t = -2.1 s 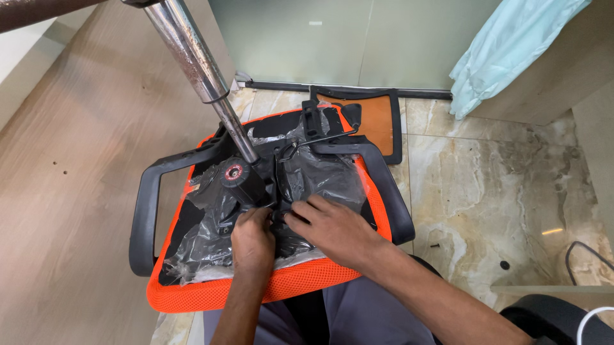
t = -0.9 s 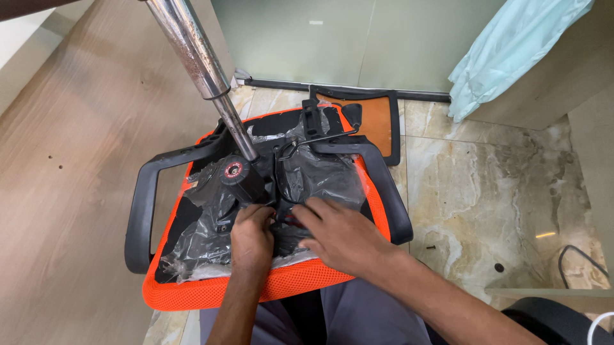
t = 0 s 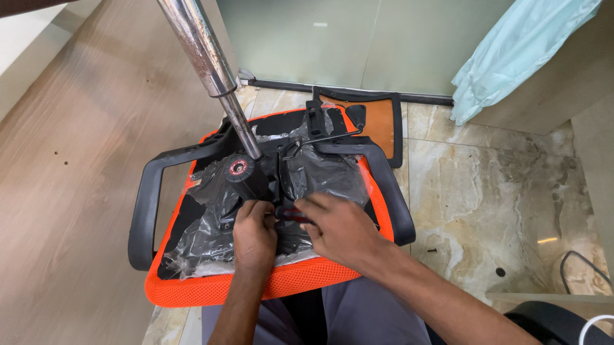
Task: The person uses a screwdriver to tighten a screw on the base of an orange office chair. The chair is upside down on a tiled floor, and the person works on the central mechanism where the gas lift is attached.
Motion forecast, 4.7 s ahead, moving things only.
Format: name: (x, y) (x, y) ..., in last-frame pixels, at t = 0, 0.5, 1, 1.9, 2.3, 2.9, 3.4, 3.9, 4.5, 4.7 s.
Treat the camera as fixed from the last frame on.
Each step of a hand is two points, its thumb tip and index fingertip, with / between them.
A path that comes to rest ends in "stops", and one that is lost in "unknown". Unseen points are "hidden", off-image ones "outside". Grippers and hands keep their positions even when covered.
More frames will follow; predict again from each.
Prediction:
red and black screwdriver: (293, 215) (285, 216) (293, 217) (294, 217) (287, 217) (297, 223) (293, 216) (300, 220) (299, 203) (304, 204)
right hand: (303, 228)/(297, 200) (315, 232)/(291, 210) (314, 237)/(306, 213) (309, 233)/(309, 210) (324, 233)/(299, 209) (318, 242)/(308, 217) (300, 219)/(310, 230) (313, 234)/(308, 208) (299, 216)/(303, 192) (293, 215)/(311, 197)

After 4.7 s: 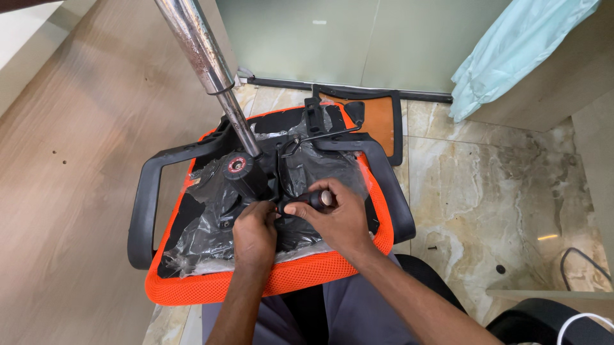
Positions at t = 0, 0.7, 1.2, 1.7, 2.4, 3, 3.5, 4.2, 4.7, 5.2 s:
red and black screwdriver: (303, 202) (303, 192) (303, 186) (298, 184) (299, 187) (301, 183) (301, 179) (300, 178) (306, 173) (316, 189)
left hand: (273, 214)/(273, 206) (274, 213)/(276, 204) (278, 209)/(276, 199) (271, 214)/(277, 197) (272, 216)/(277, 200) (271, 220)/(277, 201) (272, 220)/(280, 202) (273, 218)/(279, 203) (284, 219)/(278, 195) (284, 225)/(261, 173)
right hand: (292, 213)/(310, 195) (298, 204)/(312, 183) (296, 195)/(302, 171) (300, 197)/(298, 156) (292, 197)/(295, 160) (295, 191)/(301, 169) (297, 189)/(302, 163) (291, 188)/(300, 159) (293, 179)/(306, 163) (308, 182)/(319, 189)

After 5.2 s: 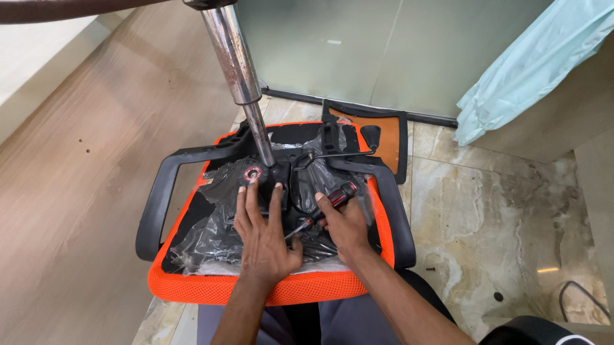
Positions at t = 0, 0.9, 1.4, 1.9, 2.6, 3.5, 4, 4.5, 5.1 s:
red and black screwdriver: (326, 205) (345, 207) (333, 188) (330, 190) (332, 170) (326, 193) (327, 220) (338, 200) (344, 172)
orange office chair: (276, 200) (282, 215) (285, 209) (281, 199) (285, 205) (290, 208) stops
left hand: (294, 238)/(276, 187) (280, 208)/(256, 193) (281, 209)/(253, 193) (283, 215)/(278, 217) (284, 220)/(292, 202) (295, 224)/(302, 191) (303, 215)/(307, 198) (302, 206)/(307, 197) (303, 215)/(308, 193)
right hand: (318, 197)/(328, 205) (337, 193)/(343, 192) (331, 179)/(338, 180) (313, 192)/(331, 184) (314, 175)/(329, 172) (309, 203)/(320, 197) (309, 220)/(323, 209) (316, 200)/(329, 200) (318, 180)/(337, 171)

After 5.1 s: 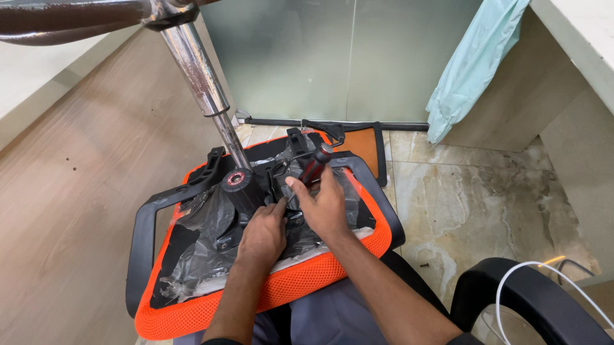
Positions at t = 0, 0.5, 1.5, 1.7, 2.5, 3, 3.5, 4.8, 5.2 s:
red and black screwdriver: (311, 170) (313, 164) (326, 147) (327, 156) (345, 168) (335, 166) (317, 167) stops
left hand: (283, 219)/(285, 198) (282, 219)/(287, 205) (286, 226)/(290, 220) (286, 226)/(289, 222) (286, 228)/(297, 216) (294, 218)/(296, 210) (295, 216)/(295, 207) (305, 221)/(295, 195) (303, 226)/(297, 206)
right hand: (287, 179)/(305, 171) (292, 176)/(309, 166) (311, 156)/(320, 142) (312, 163)/(319, 153) (328, 172)/(338, 167) (314, 175)/(327, 168) (299, 189)/(305, 167) stops

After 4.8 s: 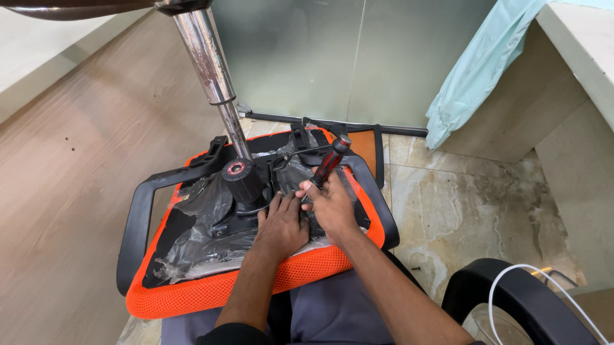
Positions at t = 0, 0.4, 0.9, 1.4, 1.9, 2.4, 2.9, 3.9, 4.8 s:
red and black screwdriver: (326, 167) (323, 166) (325, 172) (343, 177) (315, 164) (315, 166) (314, 163) (315, 160) (310, 157)
left hand: (306, 219)/(297, 193) (304, 224)/(299, 204) (298, 220)/(298, 207) (315, 219)/(312, 208) (298, 209)/(298, 203) (295, 218)/(299, 207) (295, 216)/(299, 203) (299, 210)/(292, 203) (294, 206)/(291, 205)
right hand: (305, 184)/(312, 170) (303, 184)/(309, 168) (303, 188)/(310, 176) (320, 188)/(328, 179) (295, 183)/(302, 174) (296, 184)/(306, 179) (294, 175)/(300, 173) (301, 179)/(303, 168) (297, 178)/(298, 161)

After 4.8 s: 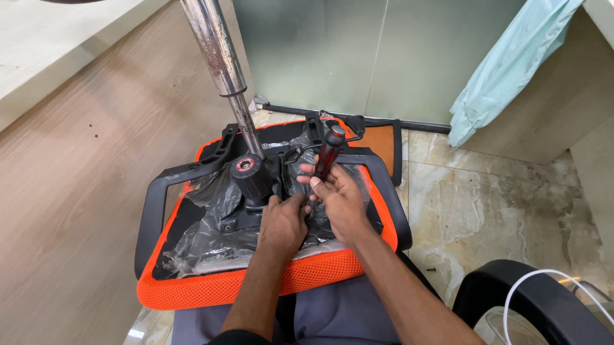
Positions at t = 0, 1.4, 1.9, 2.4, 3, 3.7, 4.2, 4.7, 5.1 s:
red and black screwdriver: (326, 158) (338, 163) (335, 161) (343, 166) stops
right hand: (311, 179)/(314, 162) (322, 181)/(327, 163) (314, 182)/(321, 166) (315, 182)/(326, 166) (315, 183)/(324, 166) (320, 184)/(326, 164) (315, 184)/(324, 168) stops

